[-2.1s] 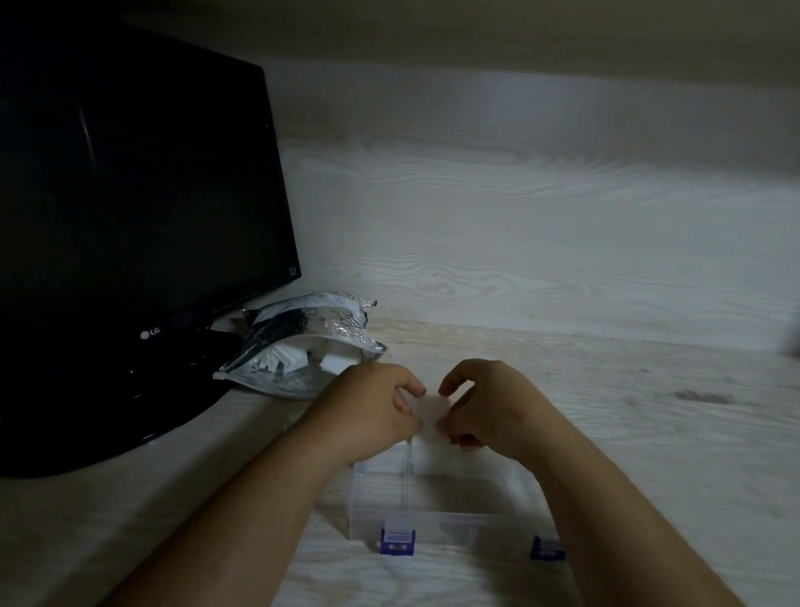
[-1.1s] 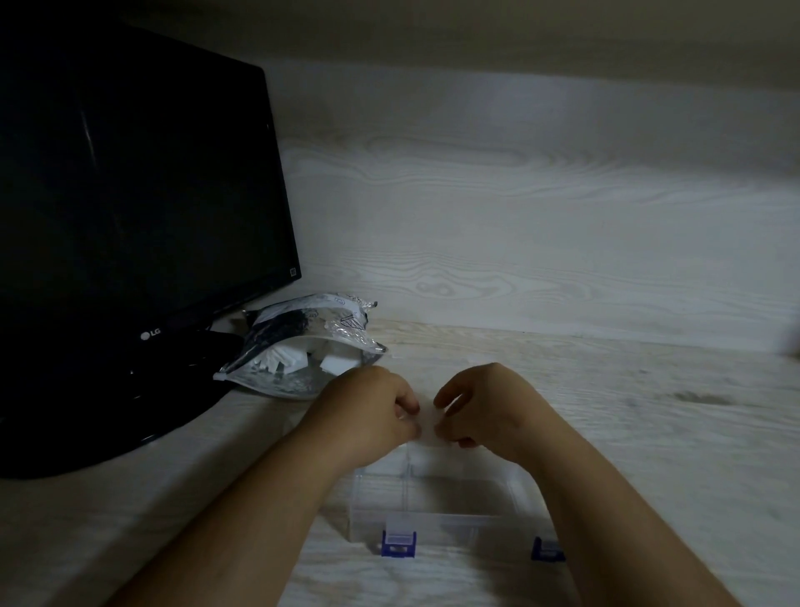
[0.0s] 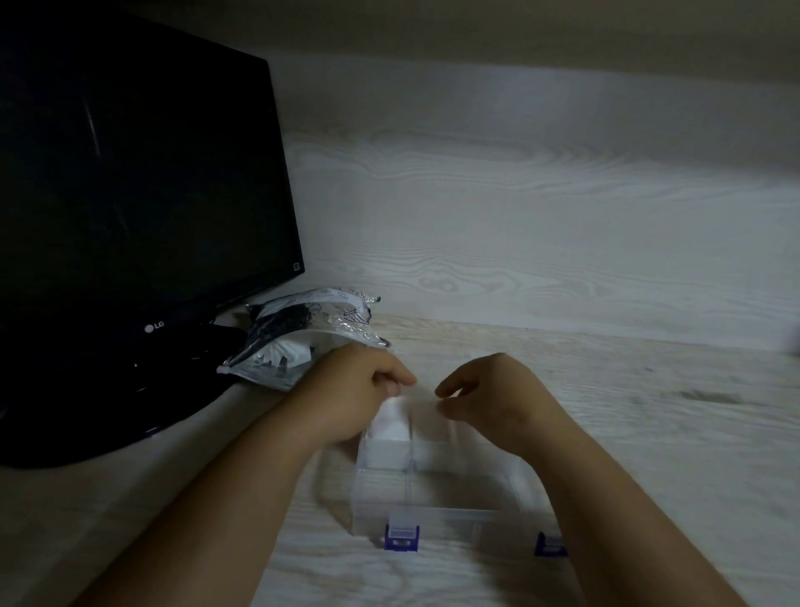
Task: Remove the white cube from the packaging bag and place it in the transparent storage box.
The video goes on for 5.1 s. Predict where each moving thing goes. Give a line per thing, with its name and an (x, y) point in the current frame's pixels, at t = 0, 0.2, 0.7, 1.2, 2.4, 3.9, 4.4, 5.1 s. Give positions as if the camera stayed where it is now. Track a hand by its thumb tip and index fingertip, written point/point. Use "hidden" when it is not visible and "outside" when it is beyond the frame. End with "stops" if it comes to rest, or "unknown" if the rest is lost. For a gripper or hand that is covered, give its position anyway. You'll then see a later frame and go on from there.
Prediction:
white rectangular pad: hidden (323, 428) (337, 409) (334, 401) (413, 350) (483, 430) (479, 434) (479, 441)
left hand: (399, 384)/(418, 379) (339, 373)/(383, 374) (343, 423)/(338, 397) (334, 380)/(338, 380) (397, 354)/(394, 317) (458, 421)/(464, 424) (461, 412)/(475, 416) (326, 410)/(344, 403)
right hand: (437, 400)/(433, 391) (436, 393)/(433, 390) (434, 392)/(430, 390) (433, 393)/(430, 389) (449, 366)/(452, 362) (491, 432)/(482, 419) (482, 424)/(485, 432) (451, 398)/(447, 400)

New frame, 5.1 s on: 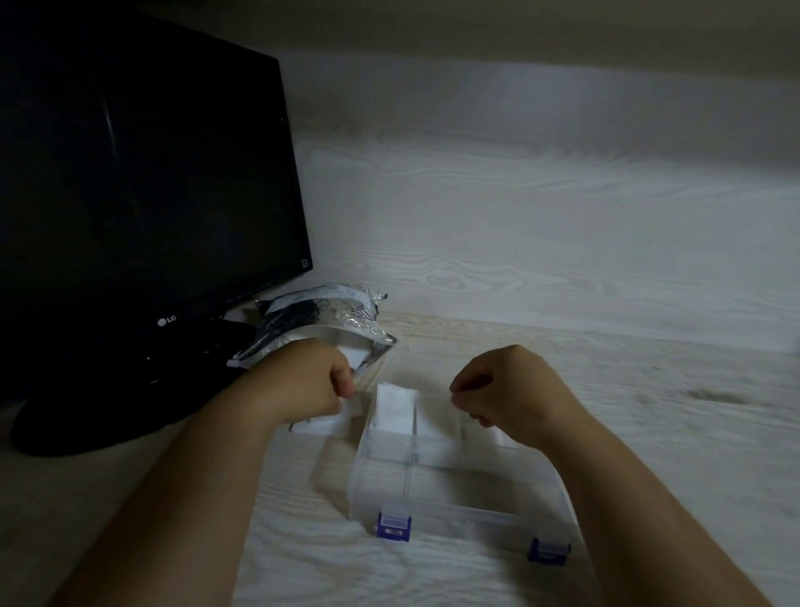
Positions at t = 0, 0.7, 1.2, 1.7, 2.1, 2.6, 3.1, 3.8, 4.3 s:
white rectangular pad: (328, 422) (353, 377) (419, 362) (447, 371) (439, 369) (443, 369) (449, 361) (447, 362) (464, 378)
left hand: (334, 404)/(351, 398) (346, 379)/(368, 361) (411, 366)/(400, 348) (456, 374)/(441, 367) (424, 363)/(434, 363) (426, 365)/(436, 366) (418, 380)/(422, 360) (424, 370)/(416, 351) (444, 376)/(447, 372)
right hand: (457, 394)/(453, 396) (456, 384)/(454, 386) (450, 370)/(462, 372) (451, 375)/(458, 371) (475, 343)/(469, 354) (449, 365)/(455, 372) (460, 356)/(461, 364) (460, 361)/(466, 362) (476, 379)/(480, 373)

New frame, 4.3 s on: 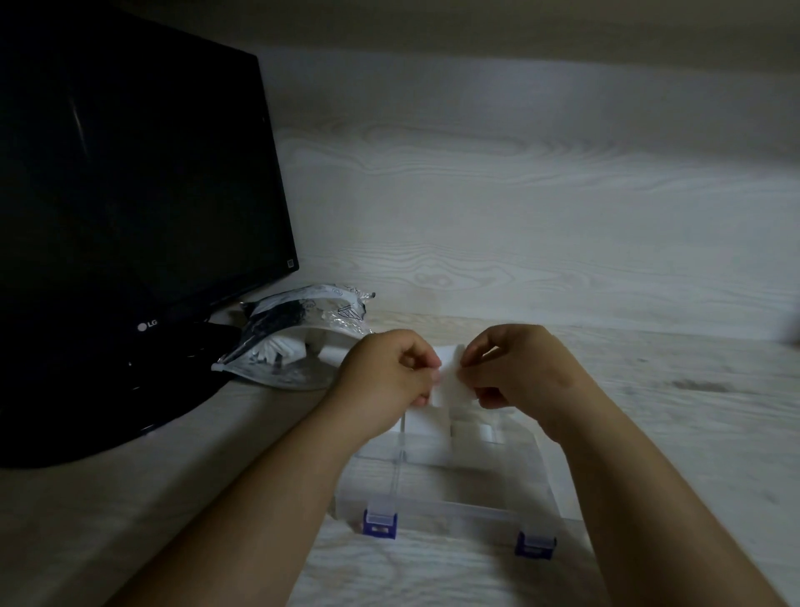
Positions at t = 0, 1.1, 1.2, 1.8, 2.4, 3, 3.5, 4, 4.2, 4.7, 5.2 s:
white rectangular pad: (450, 375) (468, 425) (470, 427) (471, 430) (471, 430) (471, 430) (471, 430) (471, 430) (471, 430) hidden hidden
white rectangular pad: hidden (338, 356) (338, 356) (342, 356) (345, 356) (345, 349) (379, 343) (440, 370) (453, 371) (471, 411) (470, 422)
left hand: (432, 374)/(434, 370) (458, 421)/(449, 439) (458, 423)/(451, 438) (390, 367)/(418, 363) (333, 374)/(341, 350) (328, 348)/(331, 355) (355, 338)/(358, 320) (423, 354)/(412, 340) (437, 375)/(431, 369) (444, 402)/(467, 403) (446, 416)/(462, 425)
right hand: (463, 376)/(467, 369) (482, 427)/(478, 426) (478, 422)/(480, 430) (477, 399)/(467, 401) (459, 394)/(449, 398) (450, 388)/(448, 390) (452, 357)/(445, 364) (447, 367)/(460, 363) (467, 370)/(470, 366) (485, 408)/(479, 406) (475, 427)/(475, 422)

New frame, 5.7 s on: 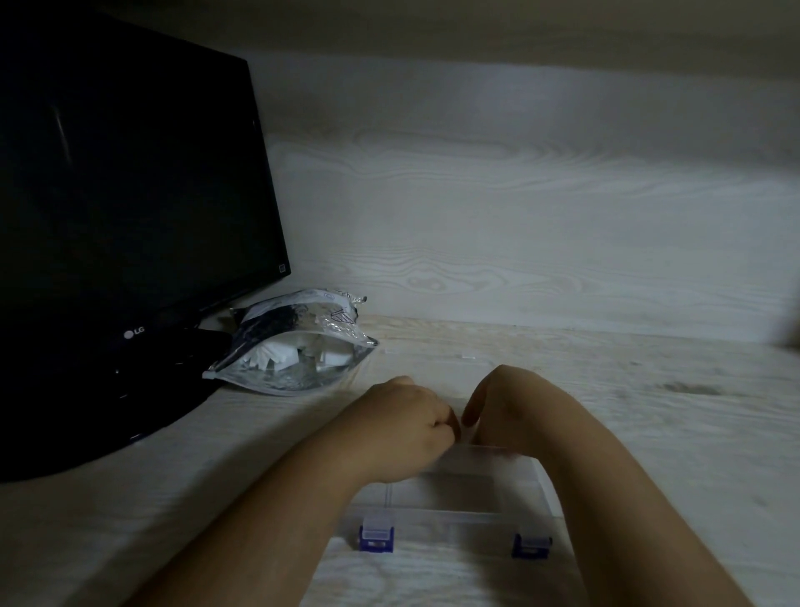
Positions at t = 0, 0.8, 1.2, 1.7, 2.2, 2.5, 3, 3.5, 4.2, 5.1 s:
white rectangular pad: (334, 359) (334, 359) (336, 357) (338, 355) (340, 354) (343, 358) (345, 361) (347, 358) (348, 357) (395, 316)
left hand: (448, 428)/(445, 436) (452, 426)/(447, 435) (345, 366)/(363, 364) (336, 379)/(346, 350) (328, 362)/(335, 345) (338, 370)/(338, 350) (342, 375)/(343, 359) (341, 373)/(340, 349) (337, 380)/(351, 346) (372, 340)/(377, 327)
right hand: (473, 438)/(471, 431) (475, 434)/(466, 421) (465, 396)/(450, 395) (449, 394)/(440, 388) (446, 392)/(441, 387) (443, 392)/(440, 386) (440, 393)/(439, 387) (439, 393)/(439, 389) (435, 395)/(437, 392) (443, 352)/(452, 345)

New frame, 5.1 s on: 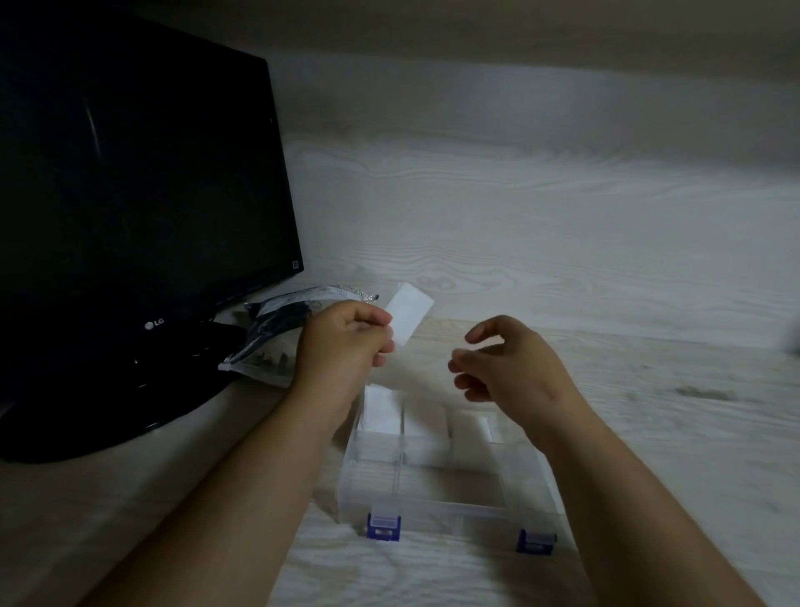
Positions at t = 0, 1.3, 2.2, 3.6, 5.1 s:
white rectangular pad: (408, 313) (471, 425) (469, 431) stops
white rectangular pad: hidden (347, 353) (347, 353) hidden (427, 327)
left hand: (384, 336)/(390, 324) (449, 415)/(469, 416) (416, 379)/(440, 379) (348, 377)/(354, 351) (403, 343)/(412, 332)
right hand: (454, 350)/(463, 343) (483, 424)/(471, 420) (480, 413)/(473, 411) (466, 399)/(457, 389) (461, 343)/(466, 348)

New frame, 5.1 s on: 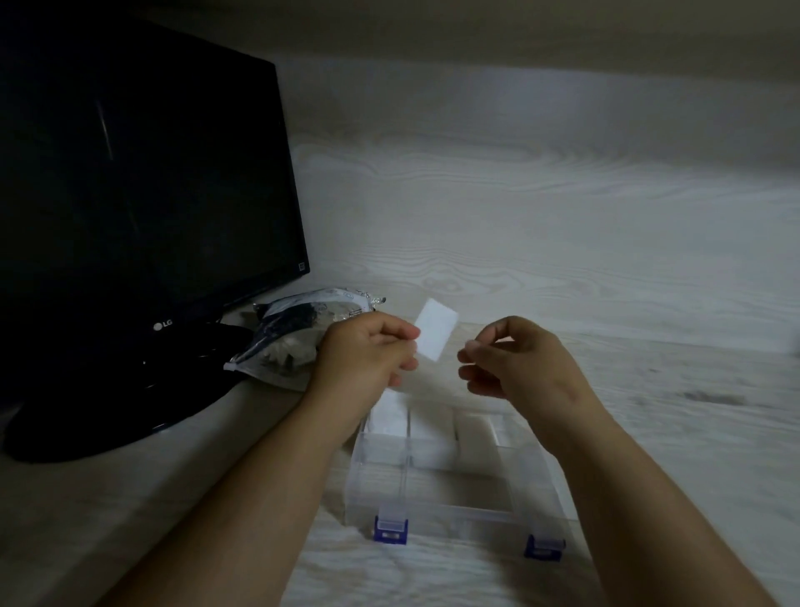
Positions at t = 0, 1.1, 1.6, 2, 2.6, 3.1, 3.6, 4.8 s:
white rectangular pad: (434, 329) (479, 432) (479, 430) (473, 434) stops
left hand: (410, 346)/(419, 334) (460, 423)/(478, 422) (461, 428)/(457, 461) (457, 423)/(470, 428) (348, 369)/(355, 348) (349, 375)/(360, 346) (358, 378)/(367, 353) (362, 380)/(367, 340)
right hand: (468, 346)/(474, 350) (488, 427)/(478, 422) (490, 440)/(476, 429) (482, 421)/(469, 405) (477, 396)/(464, 386) (474, 397)/(465, 385) (473, 398)/(464, 387) (464, 403)/(459, 391)

